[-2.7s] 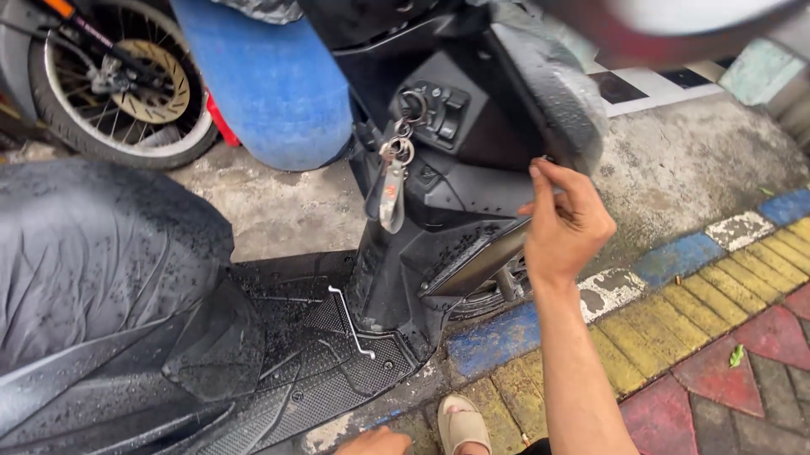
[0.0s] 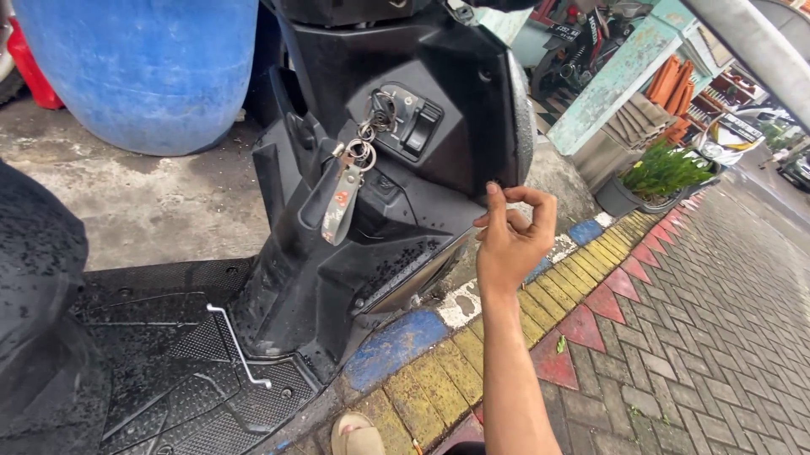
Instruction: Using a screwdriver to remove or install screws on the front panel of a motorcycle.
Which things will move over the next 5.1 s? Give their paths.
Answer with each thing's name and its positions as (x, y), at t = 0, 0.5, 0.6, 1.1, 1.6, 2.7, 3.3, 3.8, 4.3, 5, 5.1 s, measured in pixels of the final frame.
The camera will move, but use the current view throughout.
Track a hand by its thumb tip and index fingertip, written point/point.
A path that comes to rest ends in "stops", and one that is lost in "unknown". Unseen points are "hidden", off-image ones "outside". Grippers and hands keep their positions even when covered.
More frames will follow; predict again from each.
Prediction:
green-handled screwdriver: hidden hidden hidden (370, 453) (355, 298) (405, 244) (410, 242) (414, 244) stops
right hand: (495, 186)/(506, 195) (499, 183)/(508, 193) (500, 182)/(509, 192) (493, 186)/(493, 185) stops

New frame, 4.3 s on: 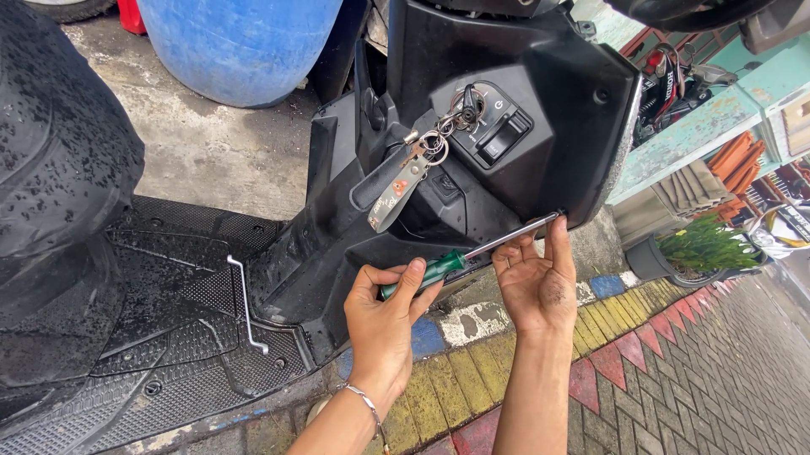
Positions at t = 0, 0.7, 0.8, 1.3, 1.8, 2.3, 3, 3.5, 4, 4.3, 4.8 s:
left hand: (416, 265)/(400, 288) (417, 265)/(400, 286) (416, 265)/(401, 287) (416, 264)/(400, 285) (416, 261)/(418, 246) (426, 272)/(426, 261) (428, 278)/(419, 266) (429, 288)/(427, 286) (439, 301)/(430, 286) (429, 289)/(437, 305) (440, 301)/(435, 298)
right hand: (559, 221)/(552, 220) (559, 220)/(552, 219) (558, 221)/(552, 219) (558, 221)/(552, 217) (559, 220)/(552, 218) (526, 215)/(525, 212) (534, 218)/(531, 208) (534, 224)/(535, 215) (538, 218)/(536, 203) (545, 223)/(543, 212) (532, 217)/(522, 216)

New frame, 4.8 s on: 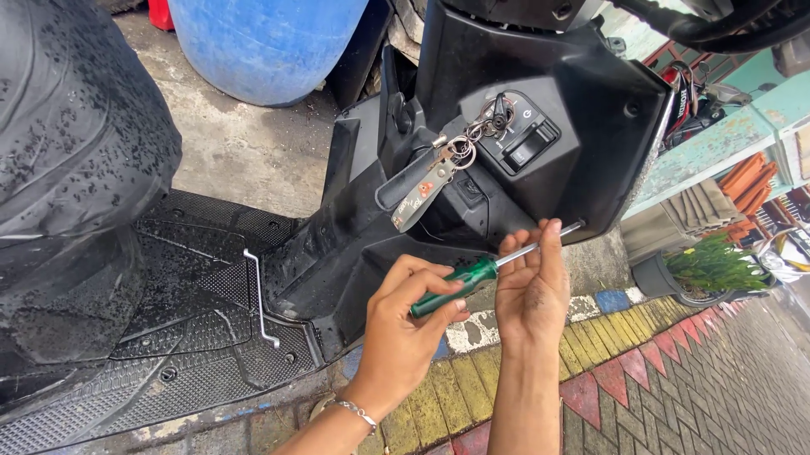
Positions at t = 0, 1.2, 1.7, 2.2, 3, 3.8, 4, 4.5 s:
green-handled screwdriver: (494, 267) (495, 266) (492, 263) (499, 276) (509, 280) (505, 284) (507, 283) (497, 263)
left hand: (463, 303)/(459, 299) (453, 282)/(456, 257) (458, 299)/(460, 261) (470, 307)/(474, 268) (487, 321)/(493, 280) (470, 303)/(476, 327) (475, 305)/(487, 334) (431, 299)/(476, 265)
right hand: (554, 225)/(544, 224) (561, 231)/(553, 220) (563, 232)/(550, 215) (562, 236)/(559, 233) (572, 235)/(562, 227) (545, 246)/(559, 211) (552, 244)/(565, 212) (557, 233)/(534, 212)

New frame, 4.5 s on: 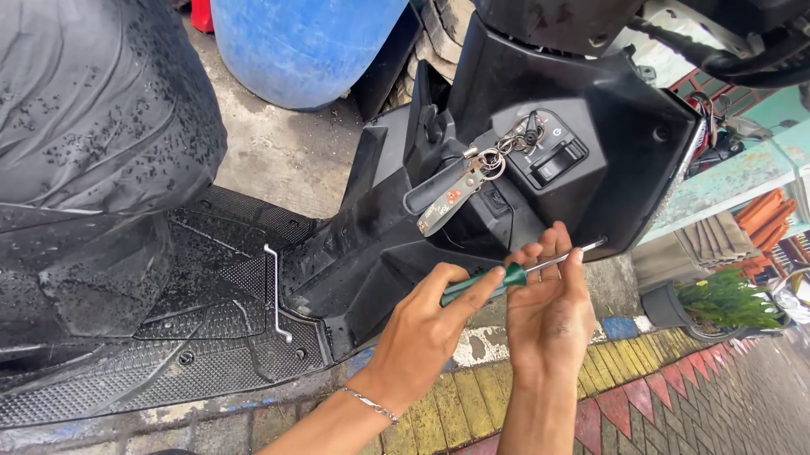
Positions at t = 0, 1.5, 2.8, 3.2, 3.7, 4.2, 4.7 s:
green-handled screwdriver: (520, 274) (534, 304) (527, 297) (529, 296) (518, 282) (517, 280) (520, 287)
left hand: (452, 304)/(501, 274) (496, 331)/(479, 364) (500, 318)/(506, 341) (518, 351)/(491, 316) (477, 274)/(500, 320) (484, 281)/(489, 315) (505, 329)/(491, 322)
right hand: (581, 249)/(558, 228) (543, 288)/(516, 284) (566, 270)/(558, 261) (584, 259)/(586, 242) (600, 258)/(591, 245) (603, 245)/(591, 240) (603, 248)/(592, 242)

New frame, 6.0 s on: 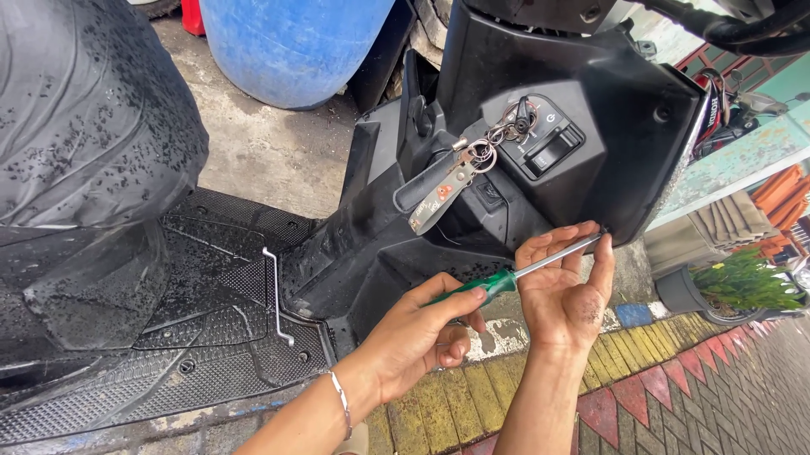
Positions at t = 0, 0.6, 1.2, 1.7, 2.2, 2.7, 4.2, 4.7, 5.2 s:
green-handled screwdriver: (511, 277) (510, 275) (507, 265) (498, 268) (502, 274) (507, 270) (514, 271) (525, 292) (512, 275)
left hand: (484, 294)/(466, 307) (481, 291)/(460, 307) (475, 286)/(453, 301) (463, 286)/(446, 302) (473, 289)/(453, 306) (482, 288)/(459, 300) (496, 299)/(486, 293) (525, 352)/(516, 287) (465, 312)/(492, 281)

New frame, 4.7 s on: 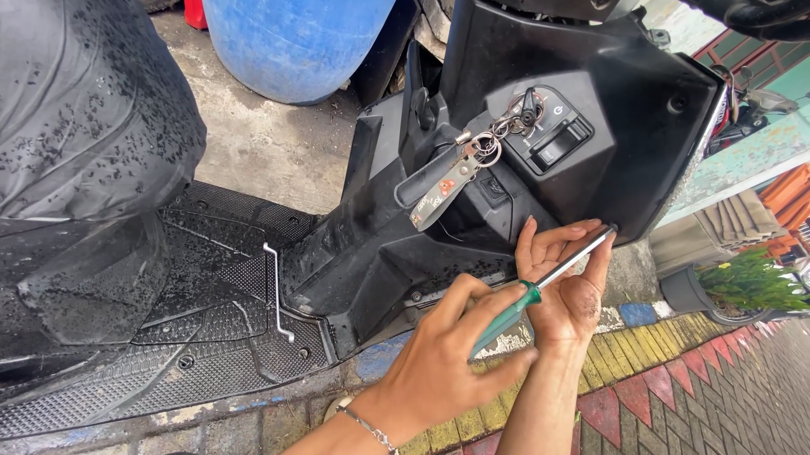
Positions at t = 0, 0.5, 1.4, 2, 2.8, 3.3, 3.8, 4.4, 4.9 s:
green-handled screwdriver: (533, 292) (519, 274) (523, 293) (517, 278) (532, 265) (519, 269) (525, 278) (522, 274) (517, 264)
left hand: (532, 355)/(523, 287) (469, 312)/(497, 280) (507, 329)/(491, 321) (484, 303)/(476, 305) (497, 309)/(530, 274) (490, 300)/(497, 285) (494, 304)/(500, 269) (495, 338)/(503, 286) (469, 302)/(470, 274)
right hand: (611, 239)/(604, 229) (610, 239)/(603, 230) (617, 241)/(605, 229) (614, 237)/(606, 225) (596, 239)/(584, 231) (586, 241)/(580, 231) (596, 243)/(586, 227) (531, 255)/(516, 229) (533, 253)/(514, 223)

